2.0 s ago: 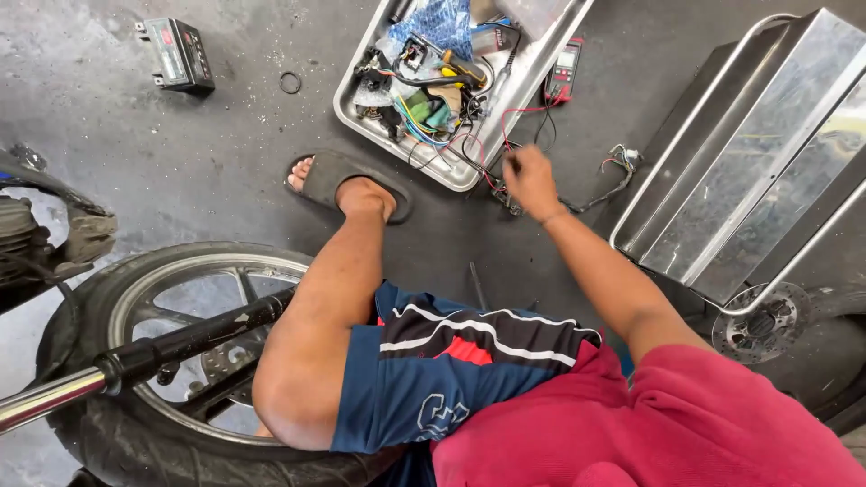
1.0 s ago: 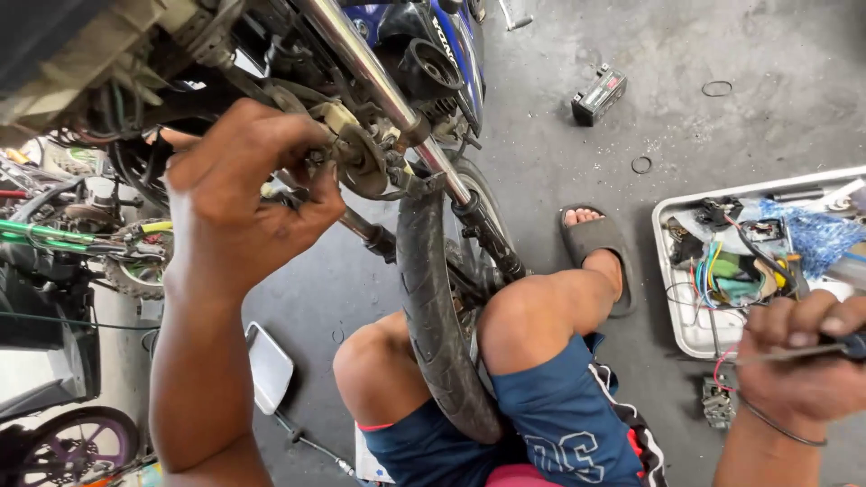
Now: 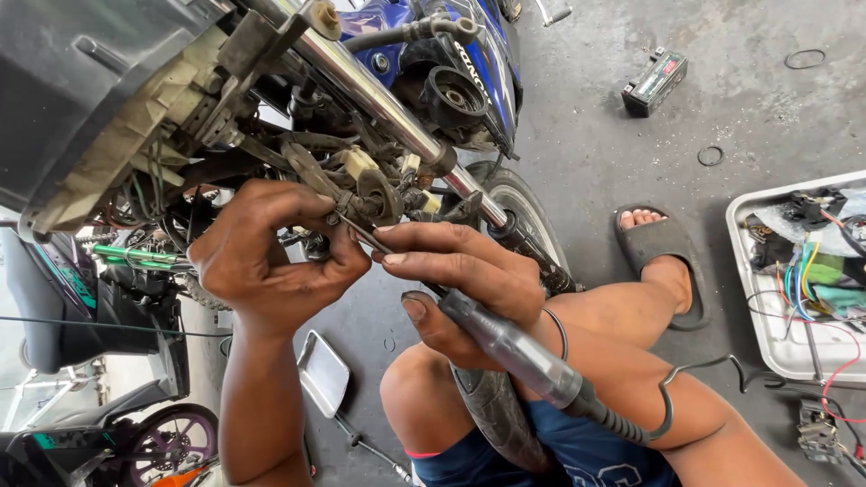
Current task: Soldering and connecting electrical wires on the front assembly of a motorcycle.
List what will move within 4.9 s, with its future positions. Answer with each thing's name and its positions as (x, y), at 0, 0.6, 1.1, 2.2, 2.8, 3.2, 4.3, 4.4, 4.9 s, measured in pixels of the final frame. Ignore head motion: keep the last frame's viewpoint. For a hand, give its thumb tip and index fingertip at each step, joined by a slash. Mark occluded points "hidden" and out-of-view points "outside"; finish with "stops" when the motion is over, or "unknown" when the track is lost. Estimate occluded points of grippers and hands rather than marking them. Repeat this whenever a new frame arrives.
clear-handled test probe with black cord: (511, 349) (506, 356) (515, 320) (550, 278) (588, 153) (576, 71) (560, 109) (549, 122) (545, 109)
grey-sleeved wire lead with small connector: (336, 212) (337, 215) (340, 212) (342, 199) (344, 183) (333, 166) (348, 192) (351, 192) (352, 200)
left hand: (333, 216)/(327, 204) (342, 215)/(319, 209) (339, 211)/(319, 210) (364, 219)/(331, 195) (348, 193)/(282, 193) (341, 184)/(237, 191) (358, 191)/(270, 190) (357, 197)/(281, 193) (364, 200)/(293, 198)
right hand: (412, 300)/(391, 261) (406, 292)/(385, 270) (407, 267)/(381, 252) (411, 238)/(397, 234) (385, 175)/(384, 165) (378, 151)/(391, 153) (379, 175)/(384, 173) (388, 180)/(374, 179) (384, 186)/(389, 186)

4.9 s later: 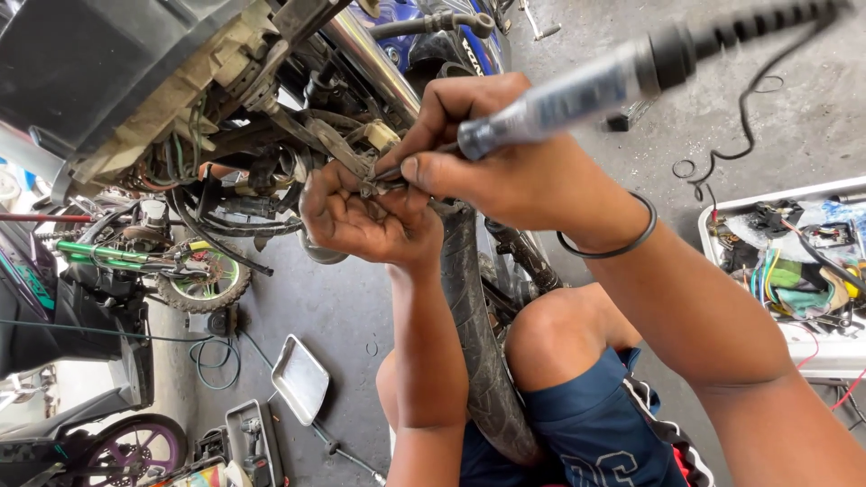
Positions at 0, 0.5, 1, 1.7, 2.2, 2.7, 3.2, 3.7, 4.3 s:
clear-handled test probe with black cord: (566, 100) (551, 281) (548, 284) (530, 294) (562, 255) (540, 267) (540, 242) (566, 225) (480, 266)
grey-sleeved wire lead with small connector: (368, 185) (374, 180) (371, 187) (357, 191) (363, 184) (359, 184) (358, 180) (364, 167) (382, 159)
left hand: (380, 186)/(311, 181) (381, 203)/(292, 223) (373, 218)/(304, 211) (337, 229)/(261, 248) (357, 204)/(273, 202) (365, 206)/(337, 199) (363, 201)/(345, 204) (367, 183)/(330, 175) (377, 175)/(363, 165)
right hand: (410, 168)/(415, 168) (424, 220)/(423, 208) (431, 220)/(432, 207) (422, 220)/(420, 218) (422, 206)/(433, 199) (403, 219)/(404, 216) (401, 213)/(406, 204) (409, 199)/(433, 190) (380, 219)/(397, 200)

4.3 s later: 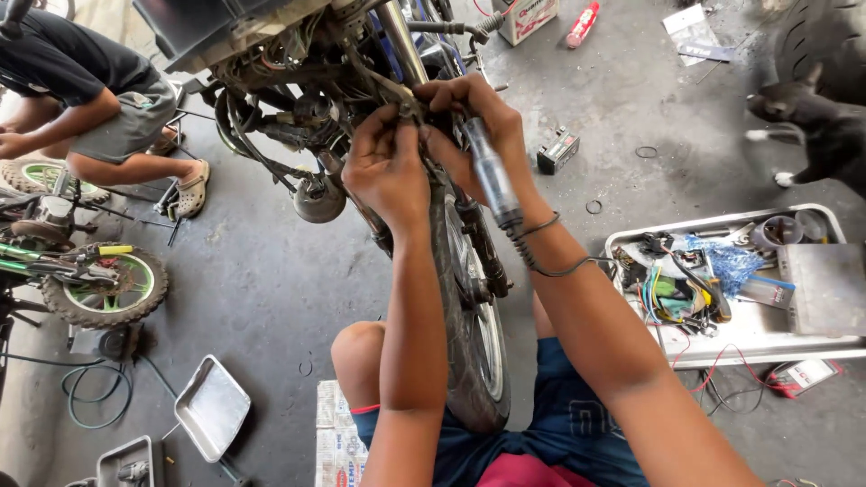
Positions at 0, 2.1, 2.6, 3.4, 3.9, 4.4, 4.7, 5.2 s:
clear-handled test probe with black cord: (490, 173) (754, 360) (735, 305) (520, 95) (495, 77) (512, 84) (509, 98) (517, 93)
right hand: (420, 135)/(440, 115) (781, 368)/(782, 372) (722, 252)/(706, 252) (450, 110)/(427, 92) (459, 102)/(426, 95) (460, 127)/(439, 106) (433, 123)/(436, 106) (449, 113)/(443, 110)

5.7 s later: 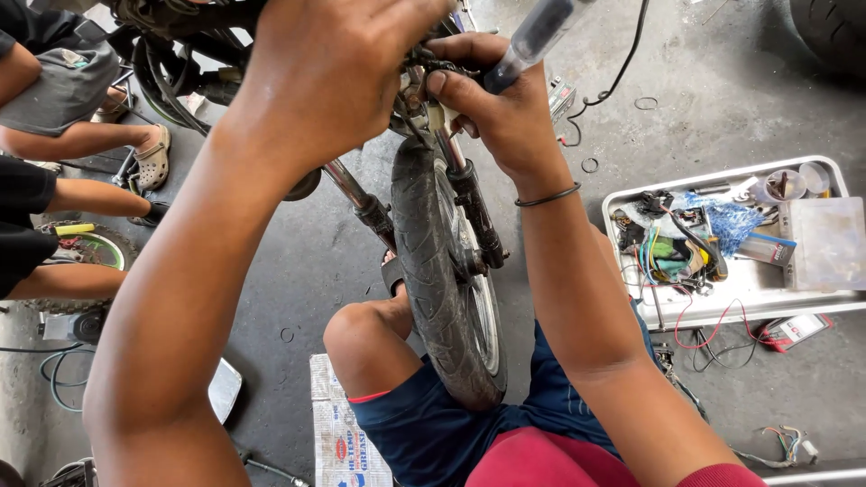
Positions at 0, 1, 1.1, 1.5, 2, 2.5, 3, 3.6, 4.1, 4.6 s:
clear-handled test probe with black cord: (536, 34) (535, 42) (536, 43) (502, 9) (539, 10) (633, 58) (500, 8) outside (452, 26) (466, 63)
left hand: (404, 47)/(448, 15) (376, 47)/(380, 35) (369, 35)/(374, 40) outside/(375, 17) outside (410, 47)/(402, 58) (383, 57)/(388, 59) (399, 101)/(379, 60) (437, 87)/(397, 55) (408, 51)/(421, 65)
right hand: (430, 79)/(436, 55) (425, 81)/(420, 56) (422, 87)/(419, 59) (420, 25)/outside (436, 28)/(461, 12) (433, 118)/(448, 92) (411, 64)/(419, 58) (398, 48)/(386, 32) (418, 40)/(446, 62) (452, 112)/(469, 125)

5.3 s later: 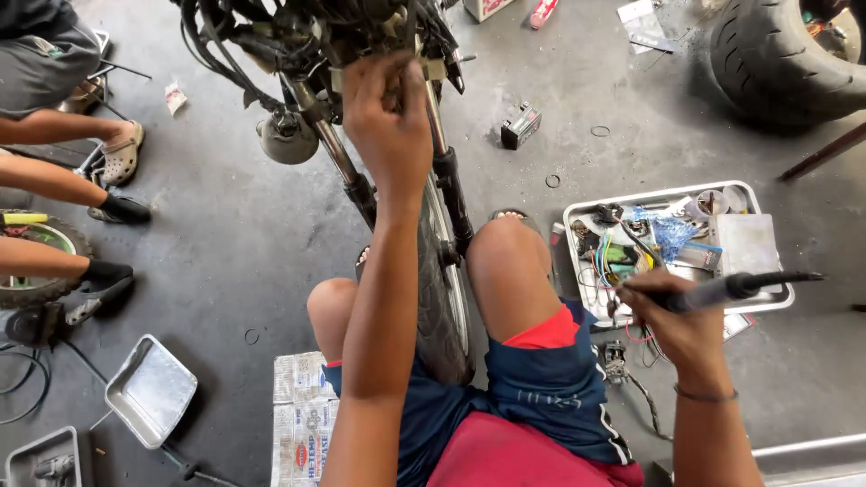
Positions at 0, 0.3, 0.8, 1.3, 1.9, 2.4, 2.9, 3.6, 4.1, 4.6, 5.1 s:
clear-handled test probe with black cord: (706, 294) (675, 296) (691, 325) (668, 338) (717, 312) hidden hidden hidden hidden hidden hidden
wire lead with black plug: hidden hidden hidden hidden hidden hidden (414, 84) (440, 74) (444, 73) (437, 76) (433, 84)
left hand: (413, 66)/(418, 57) (476, 61)/(435, 55) unknown
right hand: (619, 294)/(621, 286) (639, 321)/(626, 302) (665, 351)/(655, 338) (644, 357)/(636, 356) (724, 328)/(730, 325) (671, 261)/(684, 249) (452, 84)/(449, 82) (448, 80)/(435, 67) (452, 87)/(444, 66) (445, 88)/(441, 73) (446, 94)/(438, 86)

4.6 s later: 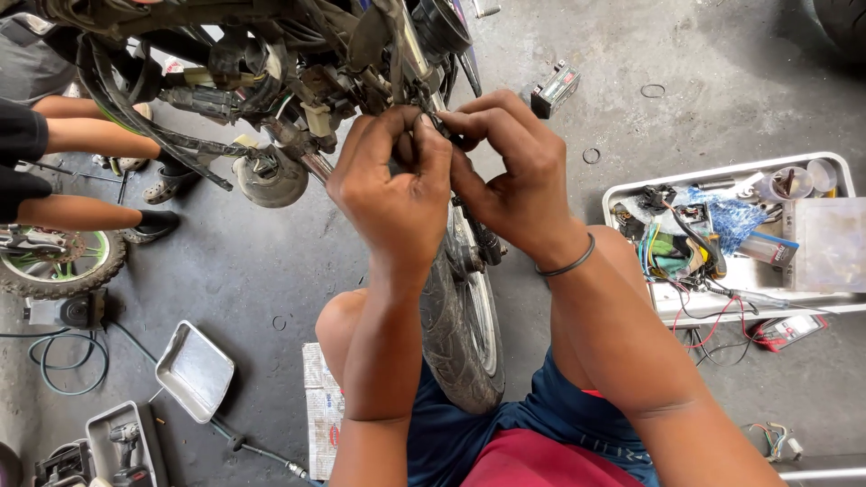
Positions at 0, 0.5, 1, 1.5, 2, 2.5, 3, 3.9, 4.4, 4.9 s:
wire lead with black plug: (438, 127) (433, 136) (440, 142) (435, 126) (446, 118) (448, 119) (442, 125) (434, 135) (417, 135) (416, 129)
left hand: (420, 123)/(425, 115) (398, 126)/(400, 125) (403, 121)/(397, 120) (402, 113)/(395, 113) (399, 97)/(394, 92) (406, 128)/(404, 121) (422, 121)/(425, 125) (398, 130)/(385, 121) (437, 129)/(430, 117) (410, 132)/(393, 122)
right hand: (450, 141)/(444, 123) (452, 151)/(443, 131) (460, 150)/(437, 135) (445, 136)/(431, 113) (473, 112)/(442, 114) (472, 98)/(450, 125) (459, 113)/(452, 148) (441, 147)/(425, 178) (424, 167)/(441, 176) (429, 150)/(434, 151)

